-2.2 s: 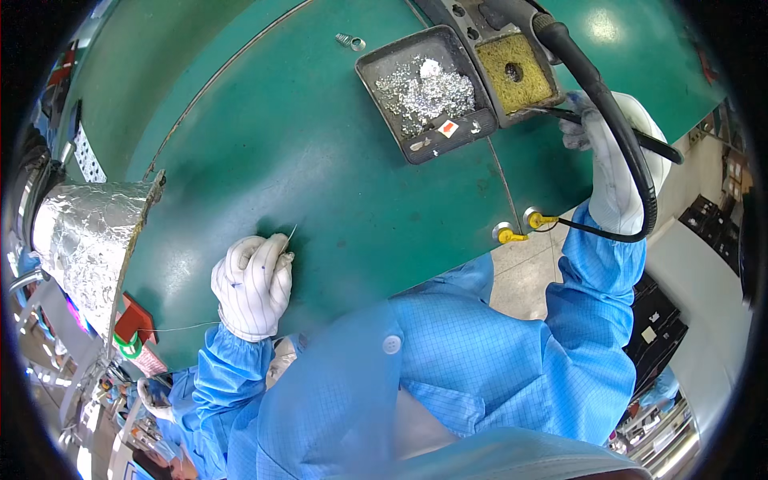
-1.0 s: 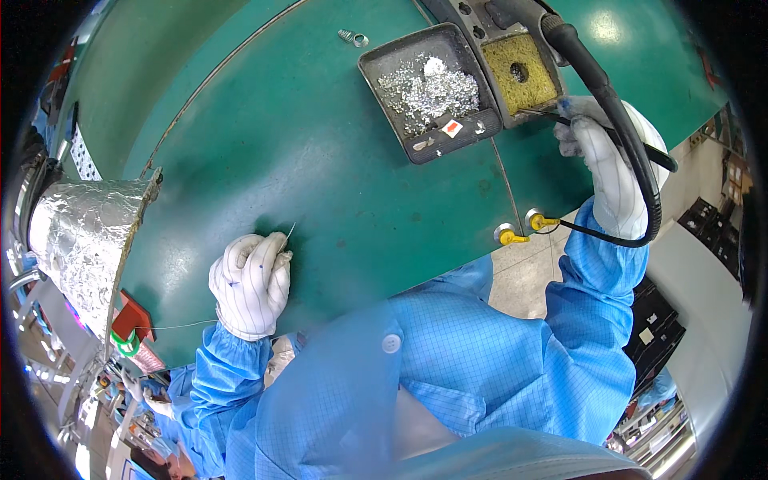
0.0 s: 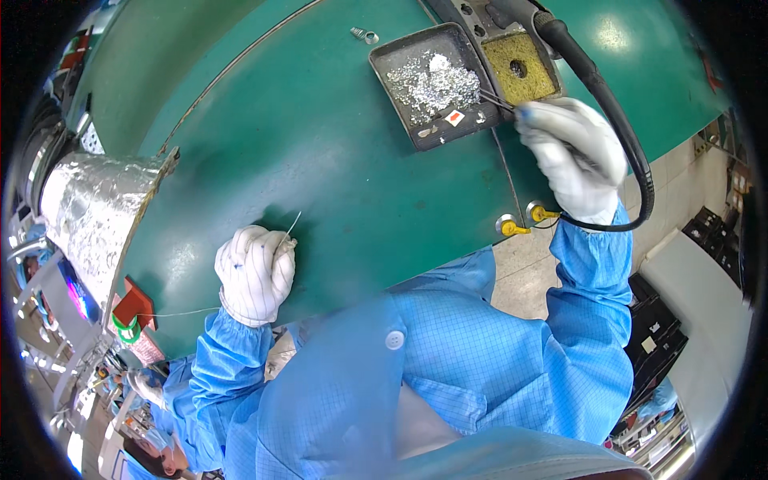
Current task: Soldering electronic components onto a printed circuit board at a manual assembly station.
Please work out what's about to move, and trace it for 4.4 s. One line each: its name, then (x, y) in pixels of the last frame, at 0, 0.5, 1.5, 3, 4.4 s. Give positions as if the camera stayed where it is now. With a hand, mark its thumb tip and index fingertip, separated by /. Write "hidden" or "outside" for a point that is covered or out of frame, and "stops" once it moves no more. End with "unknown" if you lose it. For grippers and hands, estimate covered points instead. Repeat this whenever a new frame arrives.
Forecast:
black tray of solder scraps: (433, 86) (435, 82) (325, 246) (343, 238) (344, 261)
black tweezers: (518, 112) (536, 121) (361, 264) hidden (435, 280)
solder wire: (290, 229) hidden hidden hidden (323, 247)
left hand: (288, 246)/(283, 232) (435, 152)/(404, 120) (333, 274)/(315, 195) (345, 269)/(307, 187) (345, 280)/(313, 205)
right hand: (541, 133)/(532, 106) (548, 141)/(534, 116) (347, 268)/(330, 264) (400, 280)/(368, 281) (421, 291)/(401, 266)

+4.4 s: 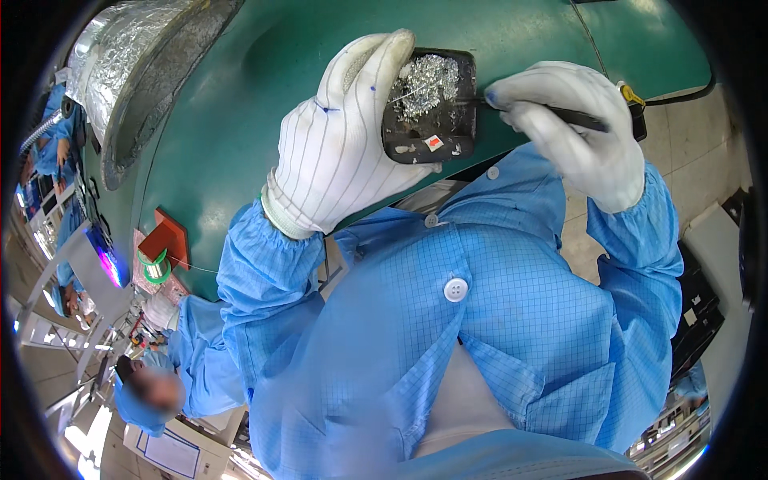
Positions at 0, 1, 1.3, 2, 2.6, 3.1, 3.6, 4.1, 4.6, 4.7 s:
black tray of solder scraps: (430, 106) (451, 108) (435, 114) (444, 120) (418, 122) (428, 4) outside outside stops
black tweezers: (540, 110) (514, 120) (502, 126) (507, 133) (487, 134) (596, 68) (655, 119) hidden hidden hidden
solder wire: (403, 95) (414, 96) (406, 98) (411, 97) (397, 99) outside (368, 20) (355, 44) (360, 60) (369, 56)
left hand: (421, 150)/(401, 31) (455, 161)/(405, 33) (452, 162)/(397, 37) (453, 161)/(399, 40) (437, 161)/(383, 44) (460, 54)/outside (507, 18)/outside (390, 62)/(347, 24) (348, 81)/(343, 67) (352, 82)/(350, 71)
right hand: (526, 123)/(501, 98) (480, 127)/(469, 101) (467, 141)/(458, 119) (477, 139)/(457, 114) (454, 136)/(443, 113) (600, 72)/(591, 40) (657, 119)/(668, 99) unknown

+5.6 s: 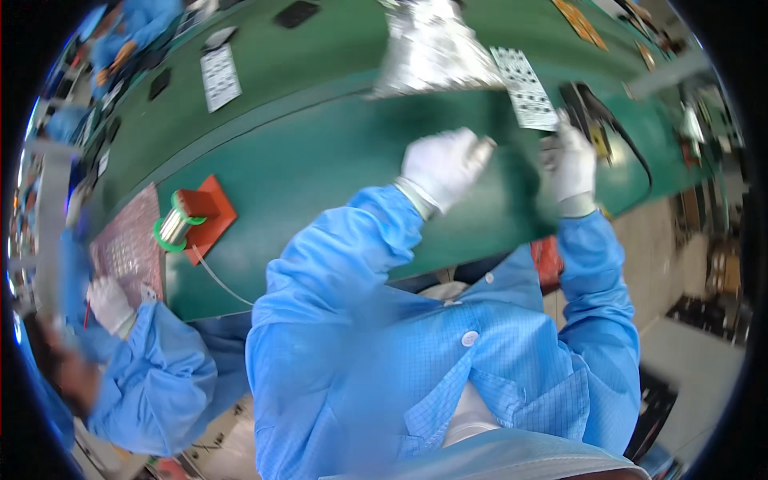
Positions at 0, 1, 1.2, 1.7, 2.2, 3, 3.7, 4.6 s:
solder wire: hidden hidden hidden hidden (423, 227) (380, 221) (377, 221) (390, 230)
soldering iron: (596, 107) (596, 107) (622, 147) (554, 146) (527, 159) (523, 161) (522, 159) (446, 245)
white and orange circuit board panel: (524, 89) (419, 185) (424, 188) (423, 187) (414, 194) (412, 197) (440, 193) (439, 190)
left hand: (489, 149)/(465, 152) (385, 205)/(359, 184) (384, 201)/(364, 188) (420, 215)/(423, 199) (408, 237)/(405, 227) (368, 226)/(366, 221) (366, 224)/(361, 222) (376, 241)/(373, 238)
right hand: (559, 122)/(549, 128) (612, 122)/(609, 113) (638, 157)/(641, 146) (560, 162)/(565, 144) (533, 168)/(542, 155) (532, 173)/(536, 165) (538, 167)/(543, 158) (453, 258)/(456, 245)

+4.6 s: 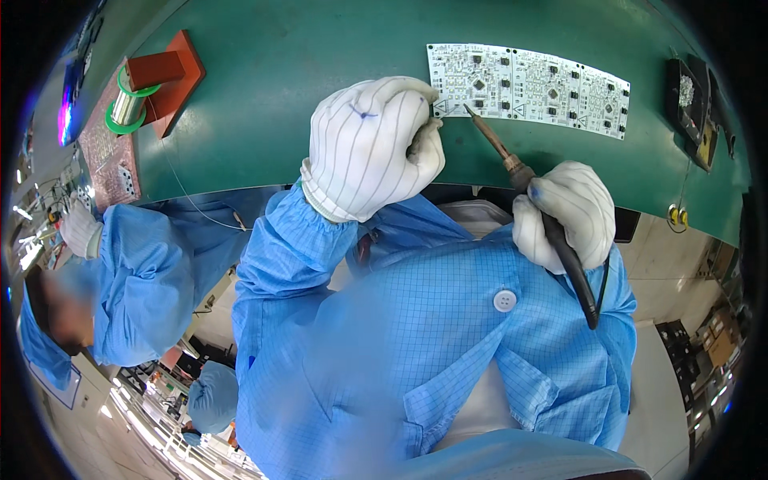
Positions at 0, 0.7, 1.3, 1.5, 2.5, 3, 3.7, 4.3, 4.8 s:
solder wire: (444, 116) (451, 116) (450, 120) (450, 94) outside outside outside (90, 83) hidden
soldering iron: (528, 184) (530, 183) (555, 191) (686, 172) (674, 118) (676, 130) (667, 126) (640, 108) (671, 146)
white and orange circuit board panel: (538, 88) (532, 85) (544, 91) (548, 90) (567, 35) (576, 48) (561, 81) outside hidden
left hand: (417, 126)/(414, 122) (420, 117)/(416, 117) (426, 125)/(427, 112) (432, 100)/(423, 97) (398, 0)/(369, 8) (404, 17)/(367, 19) (400, 10)/(395, 24) (139, 71)/(137, 76) outside
right hand: (524, 194)/(539, 186) (522, 194)/(535, 186) (554, 197)/(567, 192) (681, 183)/(695, 185) (663, 106)/(673, 95) (663, 117)/(676, 104) (658, 125)/(666, 110) (627, 110)/(632, 96) (668, 123)/(676, 113)

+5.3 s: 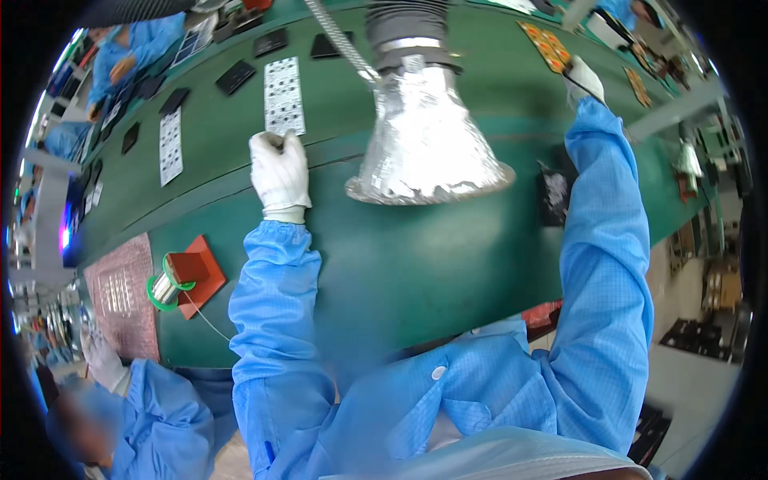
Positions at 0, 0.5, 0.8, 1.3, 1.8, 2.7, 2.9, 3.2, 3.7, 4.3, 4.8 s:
solder wire: hidden hidden hidden hidden (268, 155) (456, 275) (448, 281) (419, 288) (406, 279) (387, 274) (358, 255)
soldering iron: (578, 83) hidden hidden hidden (539, 220) (527, 241) (528, 239) (532, 240) (525, 280) (513, 277) (520, 270)
white and orange circuit board panel: (283, 97) (257, 108) (259, 109) (267, 119) (285, 165) stops
white and orange circuit board panel: (544, 47) (553, 47) (550, 41) (615, 135) (460, 272) (434, 258) (433, 259) (432, 259) (438, 259) (428, 259) (424, 260)
left hand: (290, 133)/(275, 140) (307, 136)/(289, 140) (307, 134)/(290, 138) (297, 127)/(281, 132) (298, 168)/(275, 170) (442, 281)/(445, 274) (434, 289)/(436, 283) (402, 294)/(408, 287) (389, 287)/(394, 278) (372, 279)/(377, 272) (343, 260)/(344, 256)
right hand: (566, 65)/(568, 64) (566, 67)/(571, 65) (567, 57)/(573, 50) (674, 127)/(668, 118) (527, 233)/(529, 220) (528, 249)/(535, 230) (531, 250)/(536, 232) (530, 252)/(538, 235) (531, 296)/(534, 277) (520, 294)/(522, 273) (523, 283)/(527, 264)

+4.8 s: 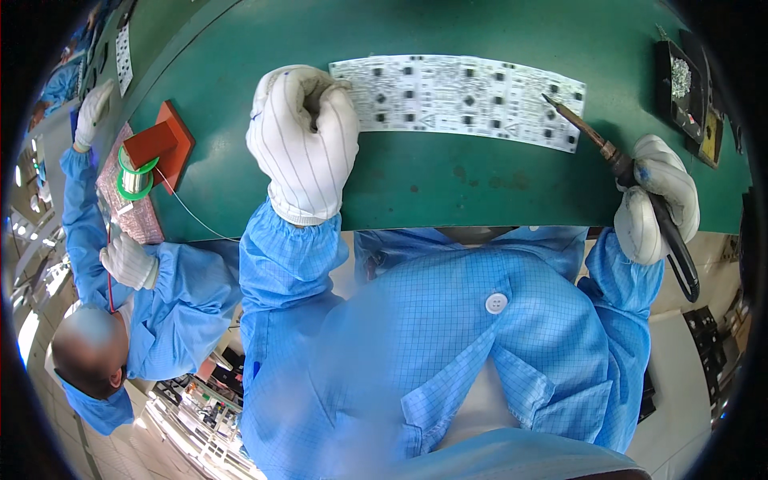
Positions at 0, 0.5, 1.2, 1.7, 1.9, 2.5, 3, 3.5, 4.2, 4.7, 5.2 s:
solder wire: (349, 82) (389, 103) (362, 67) (361, 63) (313, 65) (295, 72) (278, 79) (417, 77) (468, 84) (466, 85) (441, 17)
soldering iron: (629, 172) (634, 169) (659, 108) (652, 99) (686, 105) (679, 103) (678, 106) (637, 103) (583, 75) stops
white and orange circuit board panel: (463, 95) (508, 108) (498, 103) (501, 101) (505, 81) (503, 75) (500, 103) (481, 107) (482, 107) (480, 109) (489, 115)
left hand: (325, 92)/(325, 85) (364, 112)/(368, 103) (324, 85)/(331, 78) (380, 103)/(353, 98) (352, 108)/(312, 109) (357, 120)/(295, 131) (347, 127)/(290, 133) (398, 85)/(393, 87) (452, 100)/(439, 97) (453, 100)/(439, 100) (452, 50)/outside
right hand: (627, 196)/(644, 169) (637, 189)/(651, 172) (664, 121)/(673, 99) (629, 97)/(635, 79) (659, 115)/(674, 100) (650, 111)/(666, 93) (643, 117)/(661, 98) (634, 119)/(641, 90) (599, 78)/(592, 60) (607, 74)/(592, 58) (607, 78)/(593, 64)

